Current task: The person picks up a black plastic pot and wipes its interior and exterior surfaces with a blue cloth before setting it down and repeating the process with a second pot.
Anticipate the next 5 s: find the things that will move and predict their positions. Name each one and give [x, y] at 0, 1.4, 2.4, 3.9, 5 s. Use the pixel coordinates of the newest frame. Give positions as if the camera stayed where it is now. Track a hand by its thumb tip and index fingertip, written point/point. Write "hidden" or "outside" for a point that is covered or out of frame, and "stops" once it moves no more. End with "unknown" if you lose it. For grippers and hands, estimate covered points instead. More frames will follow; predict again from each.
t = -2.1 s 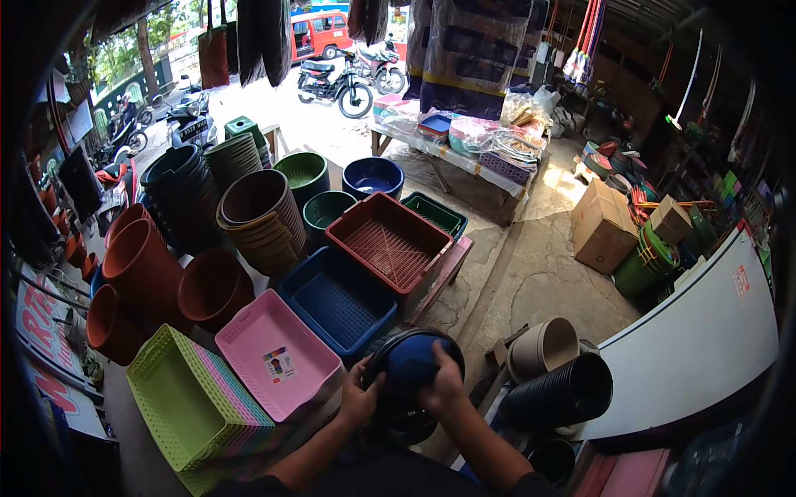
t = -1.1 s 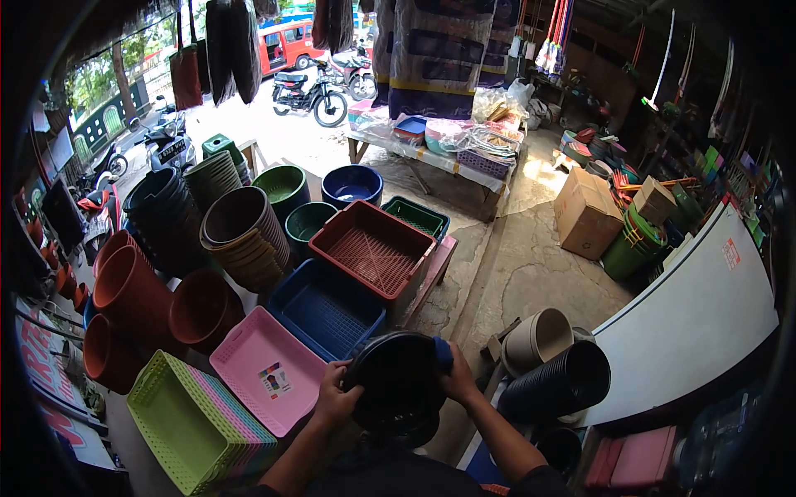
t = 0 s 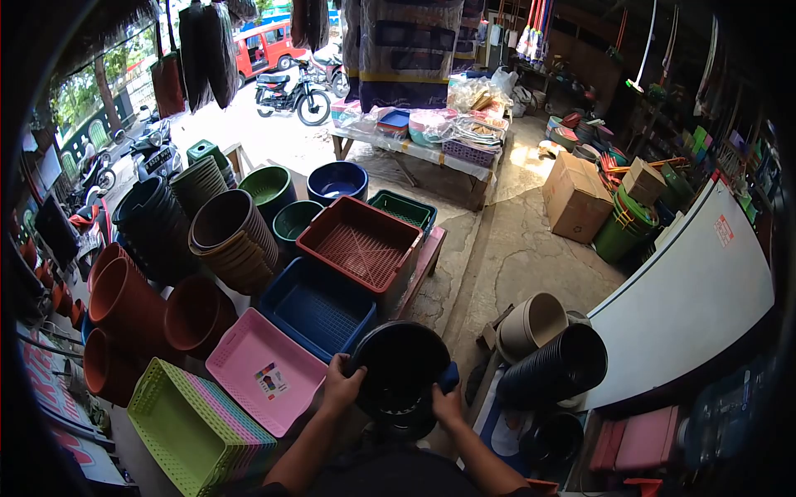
black ribbed plastic pot: [400, 370] [398, 357] [416, 379] [409, 385] [404, 364]
blue cloth: [449, 376] [442, 380] [418, 350] [425, 332] [453, 318]
left hand: [363, 366]/[353, 357] [397, 409]/[395, 390] [383, 373]/[393, 370] [367, 375]/[377, 367] [377, 372]/[378, 353]
right hand: [434, 383]/[451, 374] [429, 381]/[428, 383] [418, 384]/[412, 341] [427, 352]/[420, 341] [433, 342]/[437, 321]

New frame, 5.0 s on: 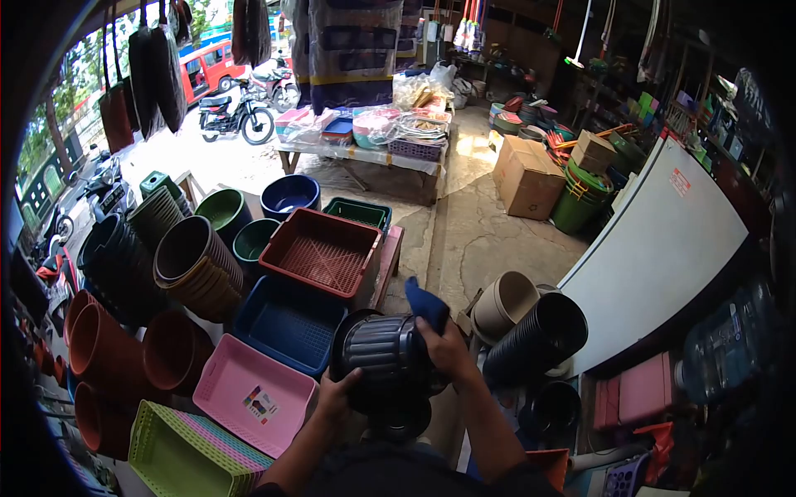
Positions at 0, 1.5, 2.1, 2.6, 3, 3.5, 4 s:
black ribbed plastic pot: [388, 359] [425, 349] [438, 373] [500, 401] [575, 406] [567, 412] [554, 411]
blue cloth: [427, 306] [478, 384] [452, 432] [504, 456] [560, 458] [568, 450] [556, 448]
left hand: [363, 372]/[360, 354] [407, 366]/[405, 352] [433, 424]/[442, 414] [460, 401]/[459, 375] [553, 391]/[557, 369] [556, 393]/[563, 379] [543, 393]/[548, 381]
right hand: [412, 332]/[412, 311] [496, 379]/[501, 367] [465, 406]/[479, 399] [526, 434]/[532, 429] [580, 438]/[593, 438] [579, 434]/[592, 432] [566, 435]/[578, 433]

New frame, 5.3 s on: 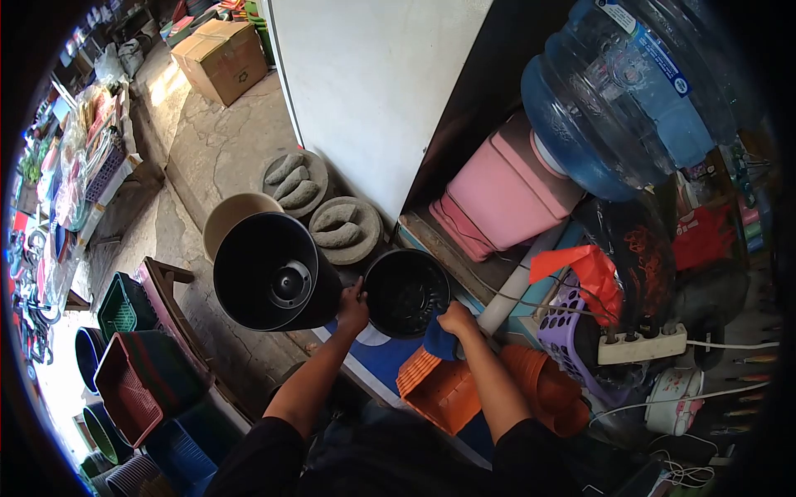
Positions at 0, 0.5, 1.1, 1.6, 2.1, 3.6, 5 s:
black ribbed plastic pot: [301, 404] [301, 404] [301, 404] [302, 406] [289, 417] [243, 447] [232, 448]
blue cloth: [442, 337] [382, 378] [338, 424] [327, 417] [315, 427] hidden [265, 450]
left hand: [365, 296]/[361, 279] [344, 386]/[341, 374] [284, 436]/[274, 431] [290, 431]/[281, 428] [275, 438]/[265, 434] [237, 485]/[205, 464] [228, 486]/[195, 466]
right hand: [439, 319]/[449, 308] [374, 365]/[386, 339] [324, 417]/[328, 397] [318, 407]/[323, 392] [307, 419]/[314, 406] [251, 422]/[247, 418] [272, 444]/[272, 436]

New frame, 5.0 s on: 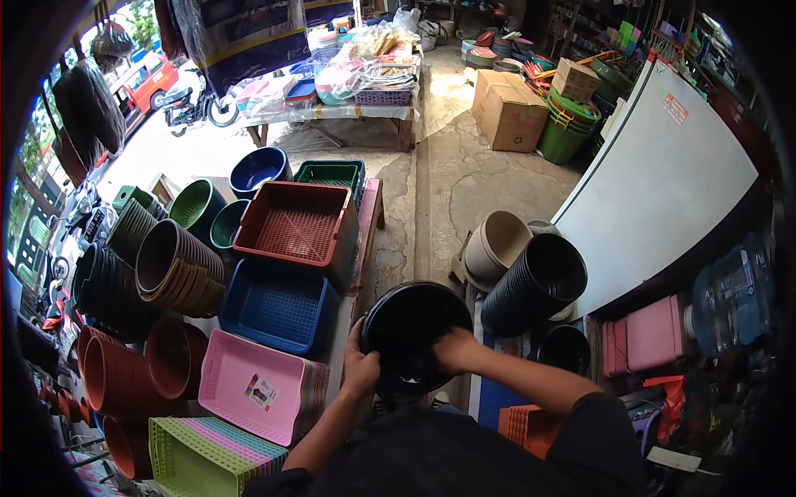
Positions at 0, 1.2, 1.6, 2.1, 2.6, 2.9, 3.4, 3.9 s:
black ribbed plastic pot: [415, 338] [412, 343] [376, 335] [387, 335] [382, 340] [375, 335] [369, 335] [374, 326]
blue cloth: [423, 364] [384, 336] [424, 336] [379, 382] [401, 387] [419, 366] [413, 358] [411, 357]
left hand: [376, 356]/[368, 317] [365, 342]/[358, 325] [341, 355]/[326, 327] [351, 360]/[336, 332] [353, 374]/[331, 340] [340, 365]/[316, 330] [341, 365]/[329, 328] [351, 366]/[326, 335]
right hand: [442, 364]/[442, 360] [386, 330]/[371, 339] [457, 324]/[428, 315] [372, 395]/[366, 372] [397, 394]/[390, 384] [416, 380]/[413, 377] [415, 371]/[407, 369] [412, 368]/[406, 363]

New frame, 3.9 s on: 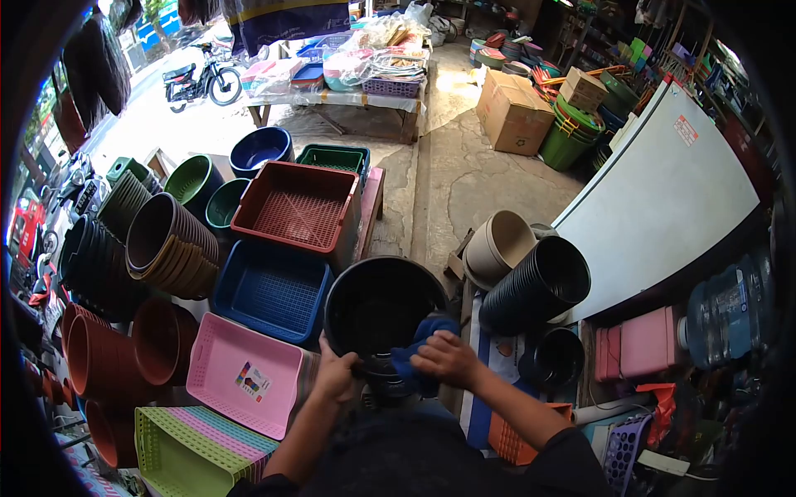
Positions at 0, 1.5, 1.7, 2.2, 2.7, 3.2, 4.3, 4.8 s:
black ribbed plastic pot: [386, 318] [395, 344] [403, 346] [403, 354] [397, 338] [388, 312] [400, 332] [402, 339]
blue cloth: [423, 352] [475, 317] [434, 354] [401, 337] [457, 298] [427, 351] [478, 321] [405, 326]
left hand: [359, 359]/[331, 325] [384, 396]/[390, 379] [387, 367]/[385, 357] [363, 354]/[374, 355] [328, 328]/[352, 323] [327, 308]/[374, 296] [350, 336]/[373, 330] [379, 341]/[382, 336]
right hand: [424, 363]/[417, 358] [474, 338]/[471, 313] [441, 374]/[437, 333] [407, 374]/[395, 326] [463, 308]/[434, 309] [391, 370]/[420, 336] [452, 338]/[449, 323] [390, 366]/[385, 323]

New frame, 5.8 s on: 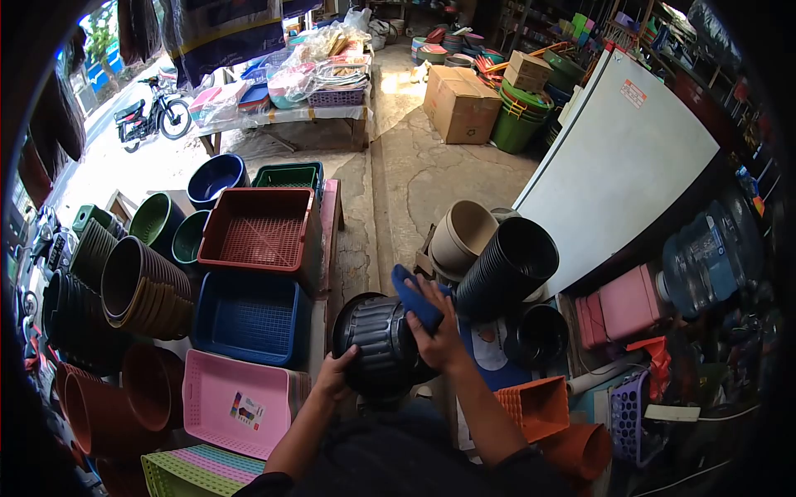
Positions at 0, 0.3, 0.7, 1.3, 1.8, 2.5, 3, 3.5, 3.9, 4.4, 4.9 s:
black ribbed plastic pot: [386, 344] [382, 334] [389, 328] [396, 325] [472, 341] [552, 327] [538, 338] stops
blue cloth: [417, 298] [440, 310] [405, 332] [422, 365] [501, 382] [553, 362] [550, 376] [553, 370] [538, 337] [467, 334] [410, 379]
left hand: [354, 346]/[363, 339] [350, 339]/[360, 332] [365, 334]/[369, 331] [411, 379]/[415, 365] [433, 349]/[428, 343] [541, 337]/[543, 315] [525, 336]/[527, 316] [525, 337]/[526, 321] [535, 358]/[535, 339] [427, 333]/[434, 324] [369, 391]/[377, 376]
right hand: [410, 322]/[412, 287] [428, 324]/[444, 302] [405, 351]/[407, 323] [422, 346]/[446, 330] [511, 364]/[524, 351] [569, 351]/[575, 356] [554, 360]/[562, 361] [555, 356]/[560, 359] [537, 341]/[534, 335] [499, 345]/[498, 323] [449, 373]/[441, 356]

